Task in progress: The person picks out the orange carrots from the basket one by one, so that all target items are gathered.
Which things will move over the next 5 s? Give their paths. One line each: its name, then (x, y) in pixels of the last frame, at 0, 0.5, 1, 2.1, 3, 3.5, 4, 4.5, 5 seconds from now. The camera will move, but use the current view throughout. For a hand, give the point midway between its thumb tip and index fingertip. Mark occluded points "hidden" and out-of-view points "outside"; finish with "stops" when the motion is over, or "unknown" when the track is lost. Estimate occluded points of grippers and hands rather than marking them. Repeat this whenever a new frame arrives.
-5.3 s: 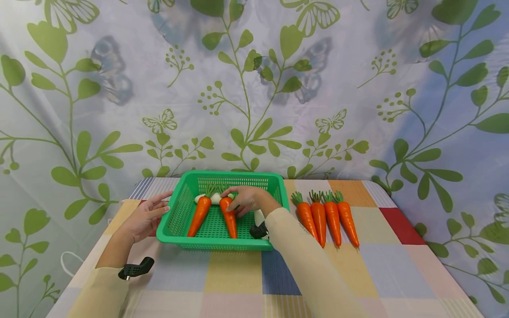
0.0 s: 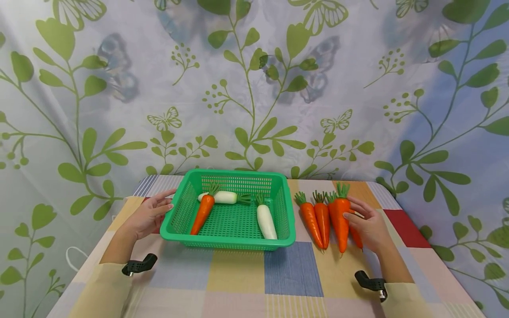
orange carrot: (342, 223) (355, 223) (363, 220) (363, 221) (362, 220) (364, 220) (364, 222) stops
right hand: (351, 205) (364, 207) (370, 204) (366, 207) stops

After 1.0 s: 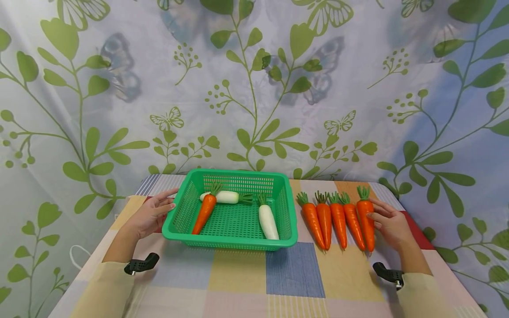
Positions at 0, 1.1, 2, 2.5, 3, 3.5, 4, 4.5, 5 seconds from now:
right hand: (373, 205) (369, 208) (371, 209) (370, 209) (372, 208) (371, 210) (371, 210) (371, 204) (355, 197)

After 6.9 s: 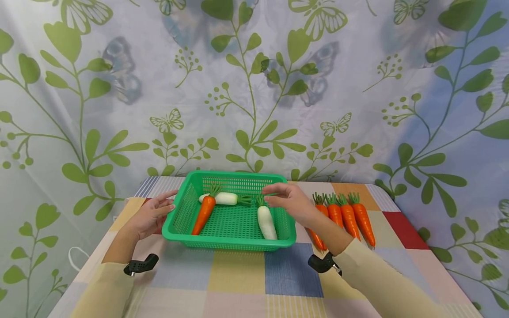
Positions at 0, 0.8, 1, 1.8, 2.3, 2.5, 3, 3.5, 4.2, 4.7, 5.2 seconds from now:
right hand: (267, 196) (242, 193) (234, 192) (217, 186) (213, 187) (212, 189) (213, 190) (212, 196) (208, 200) stops

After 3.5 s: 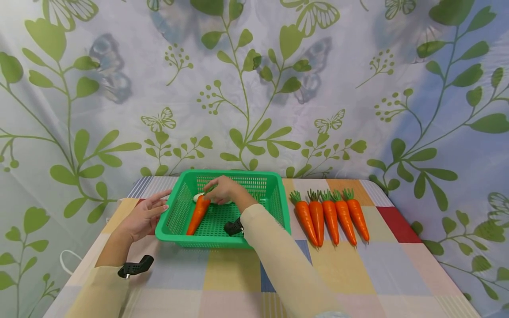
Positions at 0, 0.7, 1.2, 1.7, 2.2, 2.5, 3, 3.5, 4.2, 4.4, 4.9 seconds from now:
orange carrot: (199, 213) (198, 214) (198, 214) (200, 213) (201, 211) (203, 208) (208, 203) (217, 198) (226, 198) (231, 197) (244, 197)
right hand: (206, 195) (202, 200) (200, 201) (200, 200) (201, 197) (202, 193) (208, 188) (217, 181) (227, 180) (232, 178) (246, 178)

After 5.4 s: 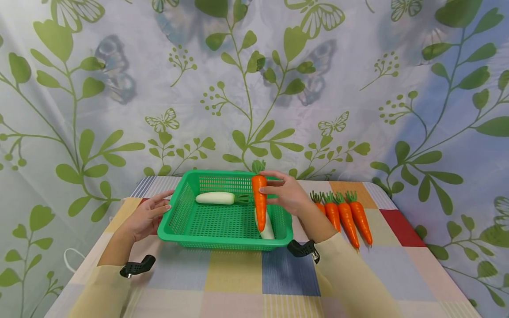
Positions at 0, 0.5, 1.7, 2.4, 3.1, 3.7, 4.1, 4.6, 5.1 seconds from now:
orange carrot: (260, 201) (276, 203) (325, 218) (355, 223) (375, 223) (376, 221) (373, 220) stops
right hand: (264, 181) (282, 184) (333, 199) (364, 205) (380, 205) (379, 205) (376, 206) stops

